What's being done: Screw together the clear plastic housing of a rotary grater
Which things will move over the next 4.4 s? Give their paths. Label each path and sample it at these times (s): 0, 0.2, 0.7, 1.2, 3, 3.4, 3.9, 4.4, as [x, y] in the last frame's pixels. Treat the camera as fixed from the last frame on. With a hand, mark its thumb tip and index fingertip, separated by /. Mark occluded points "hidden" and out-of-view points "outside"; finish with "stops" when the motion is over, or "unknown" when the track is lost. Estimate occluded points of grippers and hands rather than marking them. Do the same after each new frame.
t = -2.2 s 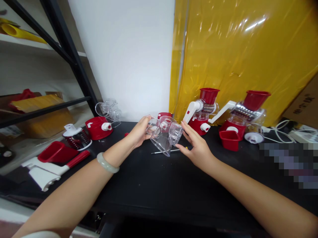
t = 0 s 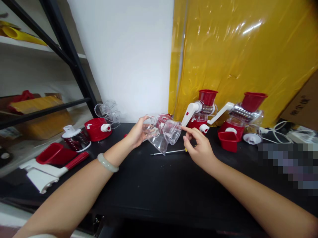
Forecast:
clear plastic grater housing: [162, 133] [163, 132] [165, 135] [165, 136] [159, 125] [160, 130] stops
left hand: [148, 117]/[152, 118] [149, 118]/[153, 119] [151, 119]/[155, 121] [150, 120]/[155, 121] [156, 105]/[155, 102] [151, 109]/[154, 108] [146, 108]/[150, 108] [145, 109]/[149, 107]
right hand: [185, 138]/[180, 129] [185, 137]/[180, 129] [187, 135]/[182, 131] [186, 136]/[182, 132] [174, 149]/[178, 126] [179, 141]/[175, 129] [181, 136]/[179, 134] [182, 136]/[180, 133]

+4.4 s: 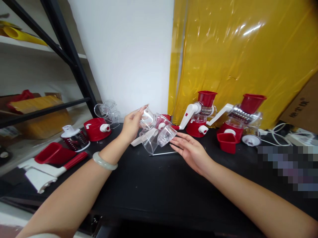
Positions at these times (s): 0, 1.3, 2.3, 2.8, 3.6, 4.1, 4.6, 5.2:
clear plastic grater housing: [157, 130] [158, 130] [160, 131] [160, 132] [152, 122] [163, 134] [164, 127] [157, 132]
left hand: [143, 110]/[148, 109] [149, 112]/[145, 110] [150, 115]/[145, 112] [151, 116]/[146, 112] [153, 121]/[141, 104] [158, 117]/[149, 111] [165, 133]/[164, 127] [154, 130]/[157, 134]
right hand: [180, 137]/[178, 135] [175, 143]/[176, 131] [176, 146]/[178, 129] [175, 148]/[179, 133] [181, 138]/[182, 126] [167, 154]/[175, 132] [172, 146]/[183, 125] [168, 144]/[169, 124]

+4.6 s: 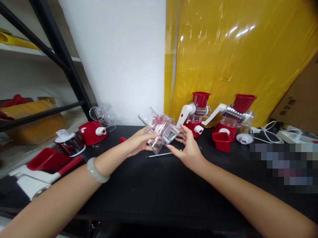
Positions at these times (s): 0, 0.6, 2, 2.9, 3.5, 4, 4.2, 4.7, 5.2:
clear plastic grater housing: [159, 129] [152, 134] [153, 136] [148, 131] [139, 125] [136, 126] [135, 125] [139, 127] [141, 128]
black and yellow screwdriver: [168, 153] [168, 153] [168, 153] [168, 153] [182, 143] [189, 136] [187, 137] stops
left hand: [160, 135]/[160, 129] [150, 132]/[153, 136] [155, 139]/[154, 138] [153, 140]/[143, 129] [141, 128]/[138, 128] [138, 130]/[138, 129] [138, 129]/[137, 129] [140, 132]/[139, 129] [142, 133]/[139, 129]
right hand: [168, 147]/[178, 126] [164, 145]/[164, 126] [167, 148]/[165, 128] [172, 140]/[170, 123] [194, 147]/[191, 145] [198, 145]/[199, 140] [197, 146]/[197, 141] [197, 146]/[196, 142] [196, 146]/[194, 142]

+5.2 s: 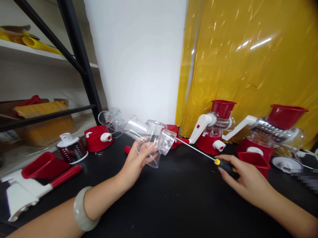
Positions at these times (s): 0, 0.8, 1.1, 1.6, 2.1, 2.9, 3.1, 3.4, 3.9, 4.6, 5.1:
left hand: [152, 145]/[148, 139] [153, 145]/[147, 137] [153, 146]/[146, 136] [150, 142]/[143, 134] [153, 145]/[147, 137] stops
right hand: [221, 169]/[217, 162] [219, 169]/[214, 162] [216, 170]/[219, 175] [222, 168]/[214, 158] [231, 161]/[226, 165] [226, 175]/[228, 171] [226, 171]/[217, 164] [225, 175]/[228, 173] [222, 174]/[224, 173] [221, 169]/[220, 160] [229, 162]/[222, 161]

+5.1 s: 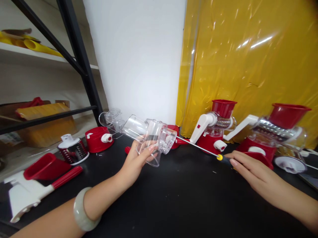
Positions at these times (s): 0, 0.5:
right hand: [231, 162]/[224, 161] [225, 166]/[218, 160]

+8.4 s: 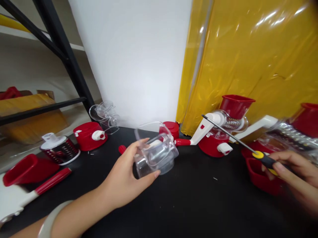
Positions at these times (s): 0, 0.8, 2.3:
clear plastic grater housing: [156, 151] [139, 137] [140, 144]
black and yellow screwdriver: hidden [230, 164] [215, 169]
left hand: [154, 173]/[148, 141] [139, 144]/[136, 134] [139, 153]/[136, 140]

